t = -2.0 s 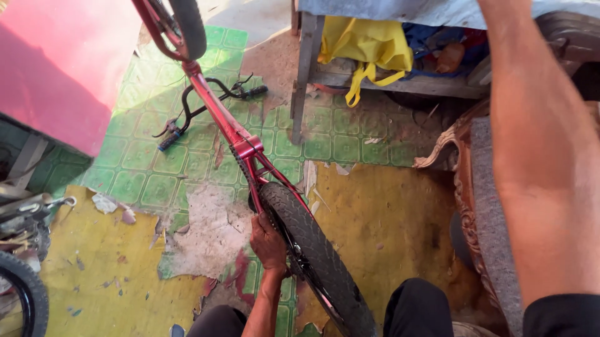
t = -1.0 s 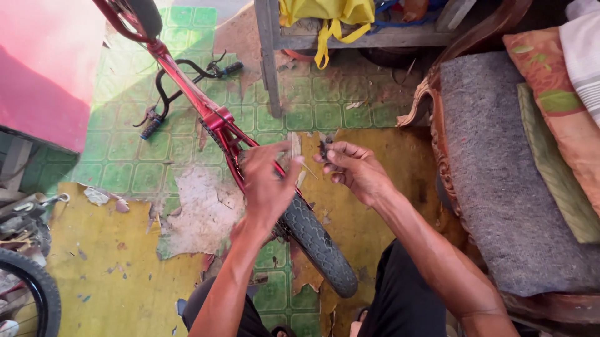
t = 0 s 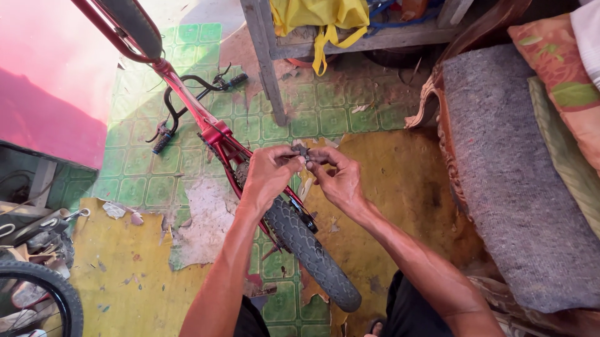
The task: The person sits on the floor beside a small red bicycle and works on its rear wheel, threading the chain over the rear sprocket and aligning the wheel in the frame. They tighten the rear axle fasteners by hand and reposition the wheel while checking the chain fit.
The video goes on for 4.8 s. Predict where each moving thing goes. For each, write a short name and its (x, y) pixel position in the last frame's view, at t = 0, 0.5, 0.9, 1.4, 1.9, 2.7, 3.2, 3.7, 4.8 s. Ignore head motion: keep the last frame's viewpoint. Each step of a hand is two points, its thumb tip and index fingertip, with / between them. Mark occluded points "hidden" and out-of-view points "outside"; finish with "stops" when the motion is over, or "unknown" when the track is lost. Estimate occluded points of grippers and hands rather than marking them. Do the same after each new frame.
small dark metal axle fastener: (301, 151) (304, 158) (305, 164) (303, 162) (301, 162) (300, 168) stops
left hand: (302, 160)/(303, 155) (301, 161)/(303, 156) (307, 171)/(301, 170) (299, 170)/(297, 167) (300, 169)/(298, 169) (297, 171)/(295, 171) (297, 172)/(293, 171) (299, 173)/(293, 170) (296, 176)/(290, 179)
right hand: (310, 163)/(309, 153) (310, 167)/(312, 151) (315, 169)/(313, 158) (309, 170)/(306, 163) (306, 171)/(305, 166) (305, 171)/(302, 169) stops

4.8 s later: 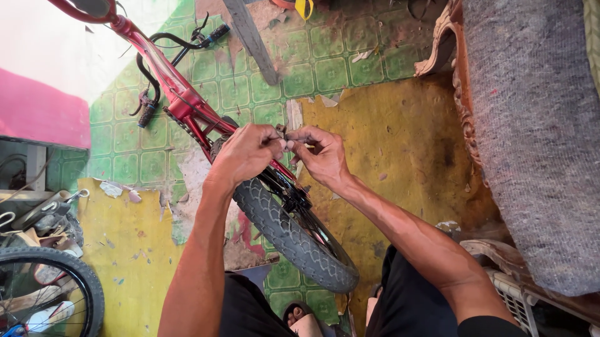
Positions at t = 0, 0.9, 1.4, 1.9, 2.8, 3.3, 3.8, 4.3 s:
small dark metal axle fastener: (283, 135) (284, 133) (284, 133) (284, 134) (285, 136) (285, 155) (280, 164) (277, 168)
left hand: (280, 145)/(276, 149) (279, 143)/(279, 147) (279, 138)/(277, 141) (278, 140)/(278, 148) (275, 145)/(276, 152) (267, 141)/(263, 141) (265, 156)/(264, 154) (263, 164)/(263, 161)
right hand: (292, 143)/(289, 138) (294, 143)/(291, 138) (293, 144)/(290, 139) (292, 145)/(290, 141) (292, 146)/(291, 142) (293, 157)/(287, 155) (288, 168)/(282, 164) (286, 173)/(278, 169)

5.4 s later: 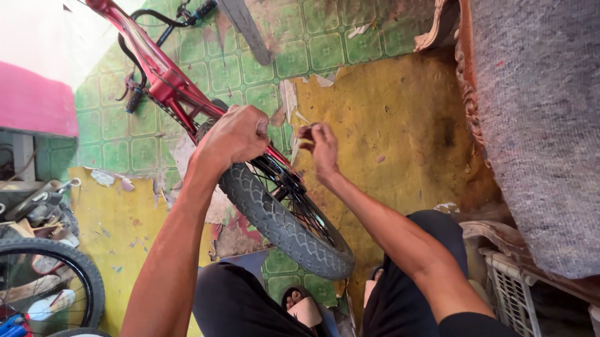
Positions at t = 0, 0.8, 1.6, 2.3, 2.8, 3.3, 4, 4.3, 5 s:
right hand: (316, 122)/(308, 124) (288, 131)/(284, 139) (282, 133)/(279, 140) (281, 138)/(280, 144) (277, 152)/(274, 147) (276, 150)/(280, 148) (278, 150)/(281, 148) (276, 150)/(280, 147) (275, 152)/(275, 147)

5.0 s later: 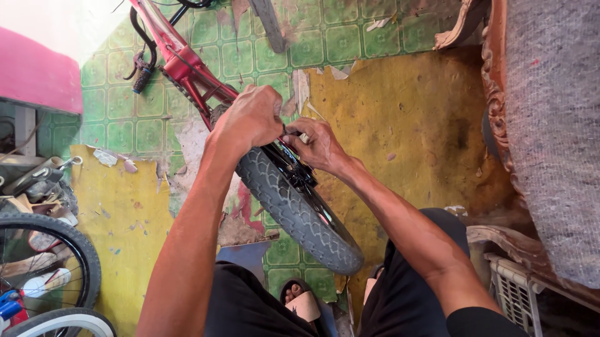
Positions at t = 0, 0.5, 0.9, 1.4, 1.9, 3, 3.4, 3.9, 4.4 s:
left hand: (274, 125)/(274, 116) (269, 121)/(270, 116) (268, 121)/(270, 116) (270, 123)/(271, 116) (269, 123)/(268, 119) (267, 120)/(267, 117) (267, 120)/(268, 118) (265, 132)/(265, 125) (265, 132)/(262, 127)
right hand: (285, 137)/(285, 132) (292, 130)/(290, 127) (285, 145)/(288, 142) (284, 142)/(289, 141) (353, 140)/(344, 144) (339, 133)/(333, 140) (310, 127)/(307, 129) (287, 138)/(282, 136) (286, 139)/(285, 136)

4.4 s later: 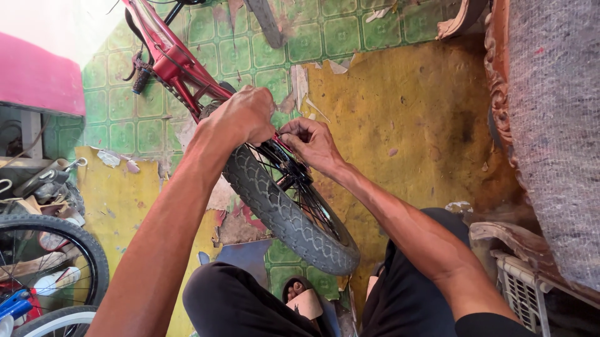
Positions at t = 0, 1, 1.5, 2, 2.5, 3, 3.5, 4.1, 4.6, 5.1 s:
left hand: (260, 130)/(258, 125) (269, 127)/(267, 123) (269, 135)/(266, 128) (267, 140)/(265, 130) (262, 142)/(260, 134) (264, 137)/(263, 133) (265, 137)/(264, 128) (271, 138)/(266, 127) (270, 140)/(262, 137) (254, 139)/(250, 137)

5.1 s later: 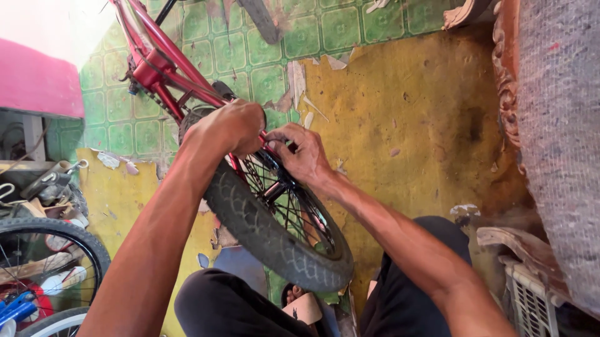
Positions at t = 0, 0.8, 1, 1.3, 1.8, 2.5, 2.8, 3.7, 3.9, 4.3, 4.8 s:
left hand: (246, 143)/(243, 140) (238, 148)/(242, 149) (238, 148)/(242, 149) (238, 148)/(242, 148) (239, 146)/(242, 145) (244, 144)/(246, 143) (245, 143)/(249, 140) (259, 141)/(258, 136) (265, 142)/(260, 134) (267, 142)/(261, 134) (266, 143)/(264, 129)
right hand: (275, 144)/(269, 136) (267, 148)/(262, 143) (265, 148)/(259, 142) (267, 149)/(259, 144) (267, 148)/(260, 143) (268, 148)/(262, 143) (271, 145)/(270, 141) (272, 153)/(273, 139) stops

